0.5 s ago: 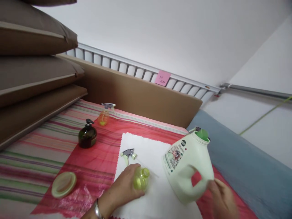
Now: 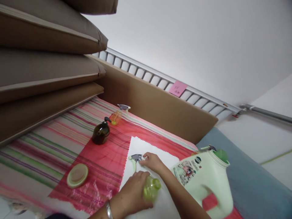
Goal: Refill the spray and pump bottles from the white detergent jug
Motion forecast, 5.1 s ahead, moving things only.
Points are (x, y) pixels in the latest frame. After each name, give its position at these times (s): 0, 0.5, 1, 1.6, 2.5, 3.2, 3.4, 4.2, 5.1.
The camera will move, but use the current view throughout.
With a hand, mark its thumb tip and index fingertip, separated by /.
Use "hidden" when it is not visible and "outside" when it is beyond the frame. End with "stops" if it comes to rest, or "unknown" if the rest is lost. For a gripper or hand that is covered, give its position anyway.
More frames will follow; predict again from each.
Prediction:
yellow spray bottle body: (150, 187) (150, 187) (150, 187) (150, 186) (149, 186) (151, 185) (151, 186) (151, 195) (151, 196)
grey and green trigger spray head: (136, 159) (203, 148) (185, 166) (167, 182) (163, 182) (158, 180) (159, 180) (161, 176) (161, 178)
right hand: (142, 161)/(143, 159) (190, 151)/(191, 148) (178, 168)/(178, 163) (160, 182)/(160, 171) (157, 182)/(156, 170) (156, 182)/(158, 177) (155, 182)/(157, 178) (155, 183)/(154, 172) (153, 184)/(153, 176)

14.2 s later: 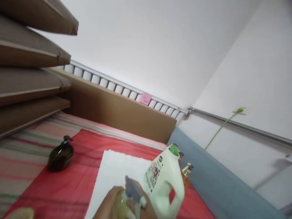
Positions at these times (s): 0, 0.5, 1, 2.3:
grey and white trigger spray head: (134, 192) (136, 198) (134, 194) (154, 136)
left hand: (125, 215)/(127, 193) (125, 218)/(129, 189) (120, 217)/(123, 191) outside/(126, 198)
right hand: (124, 206)/(128, 183) (125, 203)/(126, 188) (124, 199)/(127, 189) (144, 144)/(145, 140)

